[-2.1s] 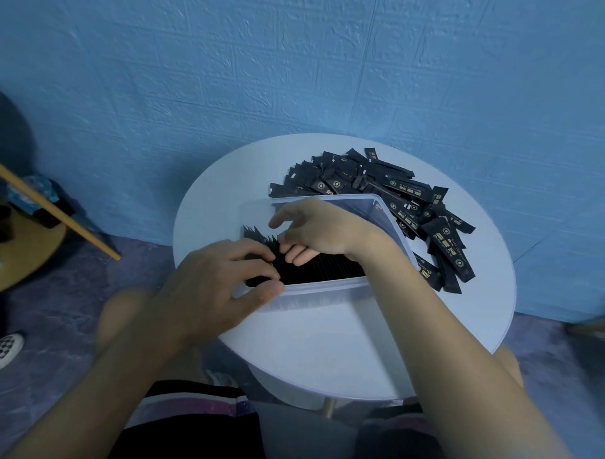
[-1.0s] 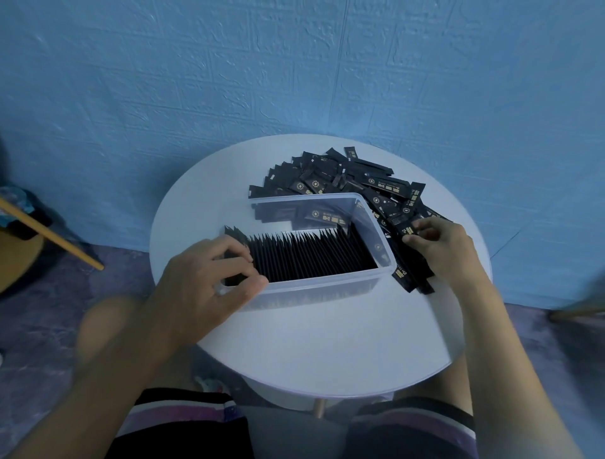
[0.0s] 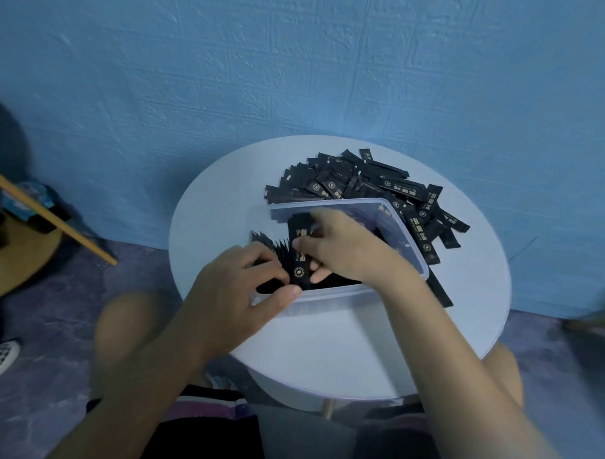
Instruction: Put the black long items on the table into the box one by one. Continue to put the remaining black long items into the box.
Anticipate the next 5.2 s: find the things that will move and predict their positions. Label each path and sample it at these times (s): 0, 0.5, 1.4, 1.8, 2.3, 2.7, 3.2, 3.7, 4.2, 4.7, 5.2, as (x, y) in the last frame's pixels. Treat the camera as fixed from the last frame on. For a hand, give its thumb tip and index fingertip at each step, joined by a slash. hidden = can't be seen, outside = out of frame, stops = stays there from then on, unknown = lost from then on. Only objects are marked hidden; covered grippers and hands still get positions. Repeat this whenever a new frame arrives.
bunch of black stick sachets: (301, 251) (285, 263) (290, 264) (289, 260) hidden hidden hidden hidden hidden hidden hidden
bunch of black stick sachets: hidden hidden hidden hidden hidden (424, 232) (417, 223) (413, 228) (413, 225) (410, 223) (394, 166)
left hand: (292, 282)/(285, 282) (288, 284)/(289, 266) (290, 283)/(298, 272) (294, 281)/(296, 268) (299, 273)/(291, 273) (292, 271)/(287, 274) stops
right hand: (292, 240)/(297, 232) (285, 248)/(286, 235) (288, 254)/(281, 233) (291, 257)/(283, 233) (346, 224)/(332, 212) (415, 231)/(422, 222) (407, 211)/(414, 214) (399, 217)/(402, 213) (399, 210)/(402, 208) (394, 212)/(394, 212) (394, 159)/(391, 159)

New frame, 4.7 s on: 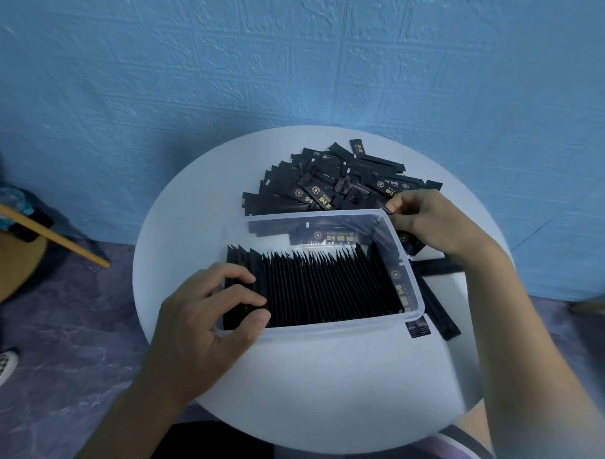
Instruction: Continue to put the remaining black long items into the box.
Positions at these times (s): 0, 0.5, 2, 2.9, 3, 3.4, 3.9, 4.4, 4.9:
bunch of black stick sachets: (405, 230) (382, 175) (273, 280) (287, 281) hidden hidden hidden hidden hidden
bunch of black stick sachets: (439, 267) (439, 267) (439, 267) (439, 267) (439, 267) (439, 267) (450, 308) (377, 259) (273, 276)
left hand: (259, 304)/(261, 304) (261, 304)/(262, 302) (275, 311)/(270, 290) (298, 318)/(283, 309) (298, 319)/(285, 311) (297, 318)/(284, 310) (293, 316)/(283, 307) stops
right hand: (387, 218)/(387, 218) (381, 168)/(378, 166) (278, 268)/(271, 245) (296, 264)/(280, 247) (316, 251)/(299, 240) (427, 248)/(425, 238) (420, 277)/(427, 264) (377, 203)/(379, 214) (272, 259)/(285, 260)

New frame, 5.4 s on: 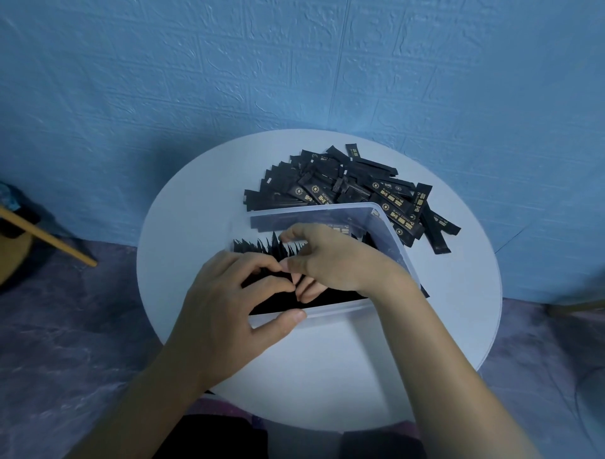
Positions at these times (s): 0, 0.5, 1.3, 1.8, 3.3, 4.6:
bunch of black stick sachets: (408, 310) (408, 310) (408, 310) (408, 310) (403, 200) (287, 262)
right hand: (285, 260)/(278, 239) (282, 261)/(266, 234) (287, 262)/(279, 244) (336, 245)/(327, 232) (395, 191)/(398, 199) (286, 254)/(291, 248)

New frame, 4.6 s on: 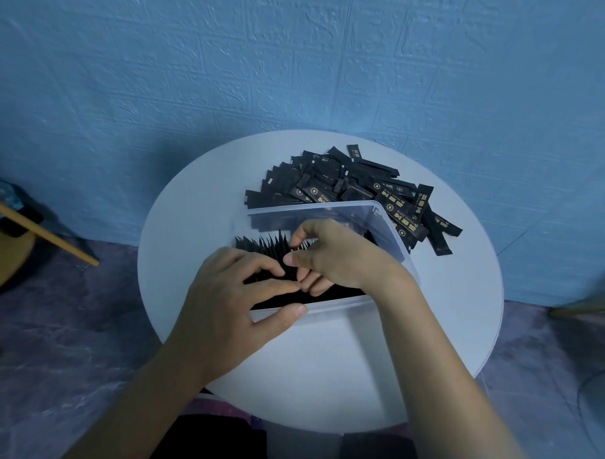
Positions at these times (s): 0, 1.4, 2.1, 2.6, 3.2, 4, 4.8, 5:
bunch of black stick sachets: (287, 262) (301, 272) hidden hidden hidden hidden hidden hidden
bunch of black stick sachets: (404, 221) (404, 221) (401, 215) (402, 223) (407, 236) (359, 222) (294, 263) (295, 264)
right hand: (286, 255)/(292, 249) (301, 274)/(312, 277) (388, 223)/(397, 203) (395, 223)/(393, 214) (389, 227)/(390, 224) (350, 201)/(361, 200) (291, 256)/(295, 248) (294, 256)/(299, 253)

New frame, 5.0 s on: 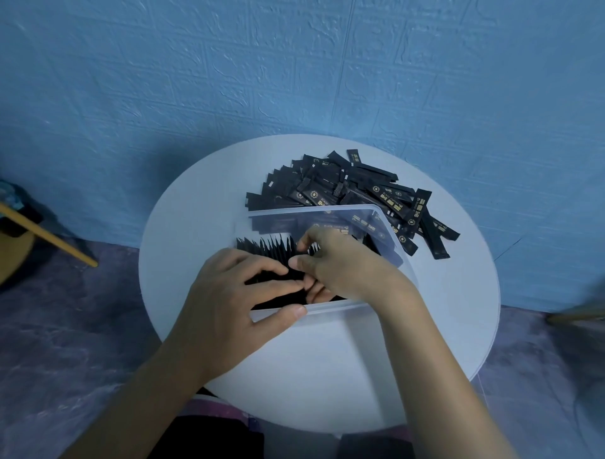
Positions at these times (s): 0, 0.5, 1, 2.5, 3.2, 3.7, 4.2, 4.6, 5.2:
bunch of black stick sachets: (418, 211) (418, 211) (418, 211) (418, 211) (418, 211) (418, 211) (421, 215) (421, 228) (415, 236)
right hand: (294, 258)/(299, 255) (298, 257)/(305, 272) (298, 269)/(305, 278) (295, 273)/(307, 285) (297, 284)/(310, 283) (310, 262)/(322, 266) (412, 209)/(411, 208) (415, 225)/(422, 215) (401, 228)/(401, 211)

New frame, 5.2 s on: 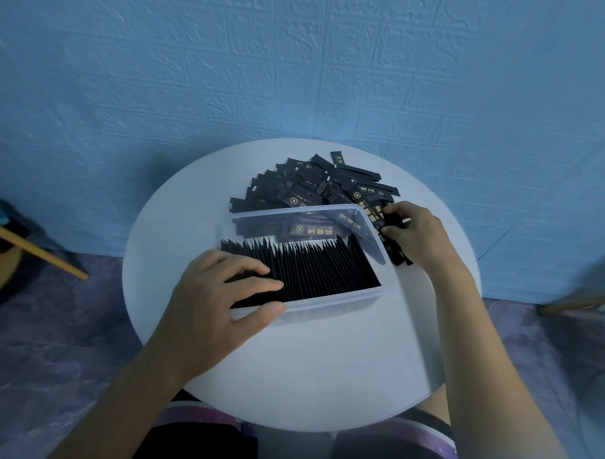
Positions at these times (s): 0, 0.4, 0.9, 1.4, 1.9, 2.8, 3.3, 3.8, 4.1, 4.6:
bunch of black stick sachets: (397, 234) (398, 225) (385, 227) (381, 167) (283, 258) (278, 260) (279, 262) (280, 269) stops
right hand: (384, 227)/(383, 210) (389, 212)/(394, 201) (362, 218)/(370, 207) (369, 159)/(387, 164) (269, 249)/(285, 244) (273, 257)/(290, 266) (278, 260)/(290, 273) (286, 262)/(295, 279) (278, 262)/(290, 279) (285, 263)/(297, 278)

